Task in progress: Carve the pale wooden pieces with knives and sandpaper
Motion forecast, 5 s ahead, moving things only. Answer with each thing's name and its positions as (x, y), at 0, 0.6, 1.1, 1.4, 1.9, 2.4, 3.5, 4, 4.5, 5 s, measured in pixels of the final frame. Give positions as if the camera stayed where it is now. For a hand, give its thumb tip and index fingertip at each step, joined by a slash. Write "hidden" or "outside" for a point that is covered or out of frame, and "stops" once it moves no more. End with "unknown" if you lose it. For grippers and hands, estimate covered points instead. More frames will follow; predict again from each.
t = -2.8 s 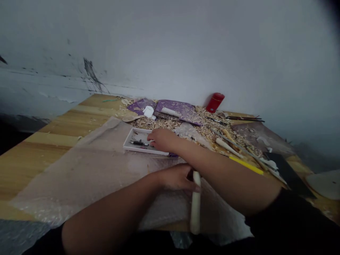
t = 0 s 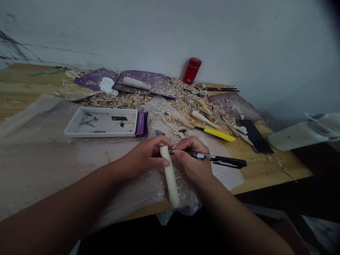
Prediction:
black pen: (210, 158) (208, 153) (198, 143) (203, 148) (205, 152) (205, 161) (202, 151) (203, 145) (211, 155) (211, 154)
left hand: (170, 164)/(172, 149) (170, 162)/(172, 149) (171, 165)/(171, 150) (172, 162)/(172, 150) (168, 154)/(167, 157) (164, 151)/(164, 153) (165, 150)/(164, 152) (167, 153)/(166, 148) (171, 158)/(171, 151) (171, 158)/(171, 151)
right hand: (176, 150)/(181, 152) (178, 151)/(182, 153) (187, 140)/(186, 149) (178, 145)/(181, 149) (176, 149)/(179, 151) (170, 153)/(173, 152) (174, 148)/(176, 150) (182, 143)/(185, 146) (178, 149)/(182, 151) (180, 148)/(184, 151)

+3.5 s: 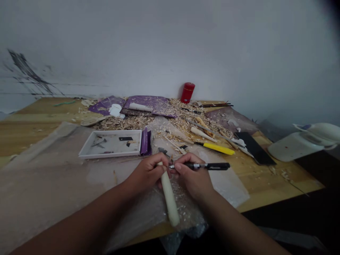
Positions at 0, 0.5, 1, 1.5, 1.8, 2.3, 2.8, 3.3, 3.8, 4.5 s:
pale wooden stick: (168, 194) (174, 191) (179, 191) (179, 191) (179, 192) (179, 191) (179, 191) (179, 191) stops
black pen: (201, 166) (201, 161) (209, 170) (209, 169) (211, 169) (212, 170) (211, 171) (209, 174) (210, 175) (212, 174)
left hand: (168, 168)/(167, 169) (170, 170)/(169, 165) (173, 175)/(173, 168) (173, 175)/(173, 167) (173, 174)/(173, 167) (173, 174)/(171, 166) (173, 176)/(170, 167) (174, 181)/(167, 168) stops
right hand: (176, 165)/(178, 167) (183, 160)/(185, 163) (180, 166)/(183, 167) (181, 165)/(185, 167) (182, 166)/(186, 169) (182, 168)/(187, 173) (180, 171)/(184, 175) (178, 173)/(181, 175) (181, 170)/(183, 171) (182, 169)/(185, 169)

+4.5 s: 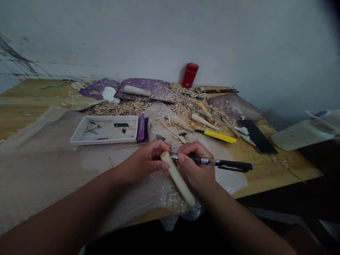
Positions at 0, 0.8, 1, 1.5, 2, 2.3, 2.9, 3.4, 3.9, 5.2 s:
pale wooden stick: (178, 180) (177, 180) (176, 181) stops
black pen: (212, 162) (212, 172) (212, 172) (213, 171) (214, 169) (212, 169) (210, 168) (207, 169) (205, 171) (208, 166)
left hand: (170, 166)/(170, 156) (168, 154)/(168, 156) (168, 154)/(167, 156) (167, 154)/(167, 156) (167, 153)/(171, 154) stops
right hand: (180, 156)/(183, 156) (176, 163)/(179, 162) (175, 164)/(177, 164) (176, 165)/(179, 169) (179, 163)/(182, 168) (176, 163)/(179, 167) (176, 165)/(180, 172) (175, 170)/(182, 177) (176, 175)/(183, 181) (176, 166)/(182, 173)

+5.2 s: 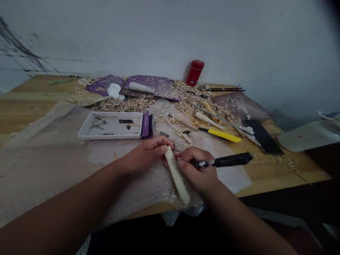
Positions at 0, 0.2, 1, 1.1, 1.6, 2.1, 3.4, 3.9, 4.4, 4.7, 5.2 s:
black pen: (212, 163) (211, 162) (206, 168) (204, 169) (215, 165) (211, 163) (210, 162) (208, 167) (203, 172) (204, 175) (204, 178)
right hand: (180, 162)/(186, 169) (180, 164)/(186, 171) (180, 174)/(189, 180) (180, 174)/(190, 180) (181, 165)/(182, 170) (178, 158)/(180, 158) (178, 154)/(180, 150) (175, 156)/(177, 151) (173, 161)/(173, 156) (174, 165)/(173, 162) (174, 164)/(172, 160)

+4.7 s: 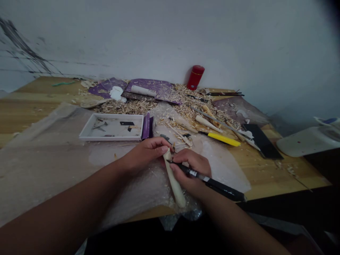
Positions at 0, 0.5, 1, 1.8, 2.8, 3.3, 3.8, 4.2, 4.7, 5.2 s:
pale wooden stick: (174, 180) (175, 180) (175, 180) (171, 175) (162, 170) (160, 169) (160, 167) (161, 170) (162, 176) (160, 184)
black pen: (203, 178) (203, 181) (204, 185) (232, 166) (198, 154) (198, 154) (198, 154) (198, 154) (215, 162) (143, 143)
black pen: (199, 99) (199, 99) (199, 99) (199, 99) (199, 99) (199, 99) (201, 101) (203, 104) (206, 145) (134, 134)
left hand: (170, 148)/(174, 150) (170, 149)/(174, 150) (170, 149)/(171, 152) (167, 146)/(173, 146) (159, 135)/(161, 137) (158, 133)/(159, 136) (161, 135)/(162, 138) (163, 138)/(163, 140) (165, 142)/(165, 144) (166, 148)/(167, 148)
right hand: (174, 168)/(173, 165) (174, 167)/(172, 163) (173, 168)/(171, 164) (202, 149)/(201, 142) (207, 118)/(201, 117) unknown

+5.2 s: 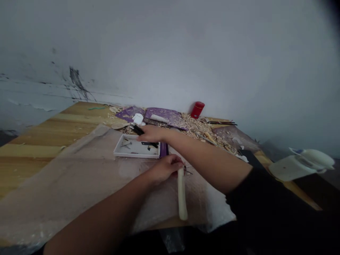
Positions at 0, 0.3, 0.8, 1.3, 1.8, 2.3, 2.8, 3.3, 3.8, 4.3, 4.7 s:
pale wooden stick: (182, 193) (181, 193) (183, 180) (190, 177) (186, 191) stops
black pen: (164, 160) (132, 148) (132, 149) (132, 149) (141, 150) (137, 141) (139, 142) (139, 142) (139, 142) (139, 142) hidden
black pen: (156, 152) (122, 145) (123, 146) (123, 146) (142, 147) (141, 141) stops
small thin metal bit: hidden hidden hidden hidden hidden hidden hidden hidden hidden (136, 138) (172, 145)
left hand: (185, 164)/(185, 165) (184, 164)/(186, 159) (180, 154)/(179, 156) (180, 156)/(177, 155) (141, 144)/(140, 148) (127, 143)/(128, 144) (129, 149)/(126, 150) (128, 149)/(127, 150) (129, 150)/(127, 153) (133, 145)/(134, 146) (173, 144)/(171, 143)

